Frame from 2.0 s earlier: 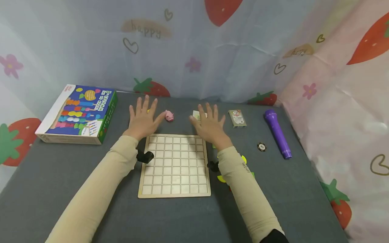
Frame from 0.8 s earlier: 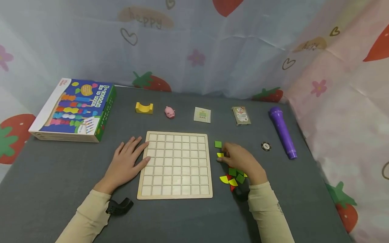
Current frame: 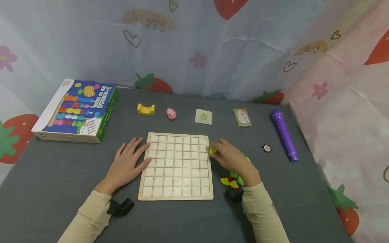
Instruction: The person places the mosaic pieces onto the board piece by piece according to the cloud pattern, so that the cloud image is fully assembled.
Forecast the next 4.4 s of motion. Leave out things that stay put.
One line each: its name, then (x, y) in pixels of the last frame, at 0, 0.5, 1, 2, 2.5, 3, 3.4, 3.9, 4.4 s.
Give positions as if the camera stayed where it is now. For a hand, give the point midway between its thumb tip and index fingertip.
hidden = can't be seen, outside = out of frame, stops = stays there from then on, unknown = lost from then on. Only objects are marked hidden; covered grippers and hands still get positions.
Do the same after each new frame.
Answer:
yellow quarter-circle tile: (213, 151) (177, 145) (170, 144) (170, 147) stops
right hand: (207, 150) (175, 145) (168, 144) (172, 146) (175, 143) (217, 146) (235, 160) (232, 163) (230, 158)

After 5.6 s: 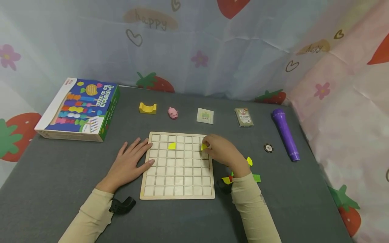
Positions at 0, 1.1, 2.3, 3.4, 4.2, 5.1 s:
yellow quarter-circle tile: (204, 146) (187, 146) stops
orange square tile: (231, 151) (231, 151) (230, 153) (207, 143) (181, 146) (180, 146)
right hand: (200, 147) (185, 145) (219, 141) (203, 143) (180, 147) (179, 146)

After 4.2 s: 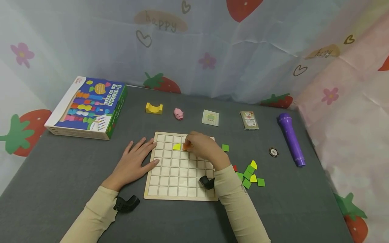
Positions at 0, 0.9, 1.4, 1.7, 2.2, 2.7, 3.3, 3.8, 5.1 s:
yellow quarter-circle tile: (253, 165) (253, 165) (254, 164) (254, 164) (252, 162) (250, 159) (244, 155) (212, 156) (200, 156)
right hand: (184, 148) (184, 147) (227, 147) (248, 157) (249, 161) (243, 157) (237, 153) (209, 154) (198, 154)

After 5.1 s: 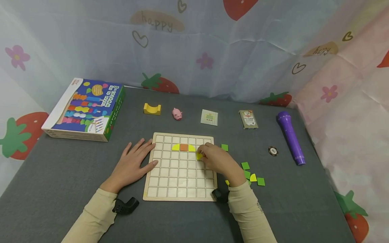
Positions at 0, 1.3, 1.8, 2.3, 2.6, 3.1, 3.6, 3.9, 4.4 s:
yellow quarter-circle tile: (253, 178) (253, 178) (250, 176) (246, 175) (246, 175) (247, 171) (232, 167) (214, 167) (202, 166)
right hand: (197, 154) (249, 170) (247, 173) (240, 172) (241, 173) (238, 168) (225, 165) (211, 163) (199, 162)

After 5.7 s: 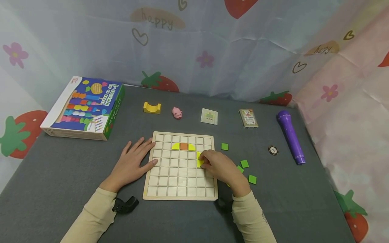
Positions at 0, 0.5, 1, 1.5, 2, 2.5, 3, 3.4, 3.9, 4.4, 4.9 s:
yellow quarter-circle tile: (229, 183) (229, 183) (229, 183) (229, 183) (225, 178) (225, 180) (215, 165) (185, 154) (169, 152) (166, 153) (166, 154)
right hand: (198, 161) (198, 161) (210, 160) (227, 176) (221, 177) (221, 178) (212, 165) (186, 154) (170, 151) stops

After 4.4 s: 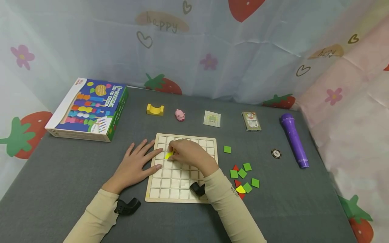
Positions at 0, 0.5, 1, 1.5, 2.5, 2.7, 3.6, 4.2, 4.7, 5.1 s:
yellow quarter-circle tile: (241, 190) (241, 190) (241, 190) (241, 190) (240, 189) (240, 189) (239, 188) (238, 183) (240, 183) (228, 173)
right hand: (169, 154) (169, 153) (174, 151) (216, 166) (229, 184) (232, 186) (235, 193) (235, 182) (234, 181) (223, 172)

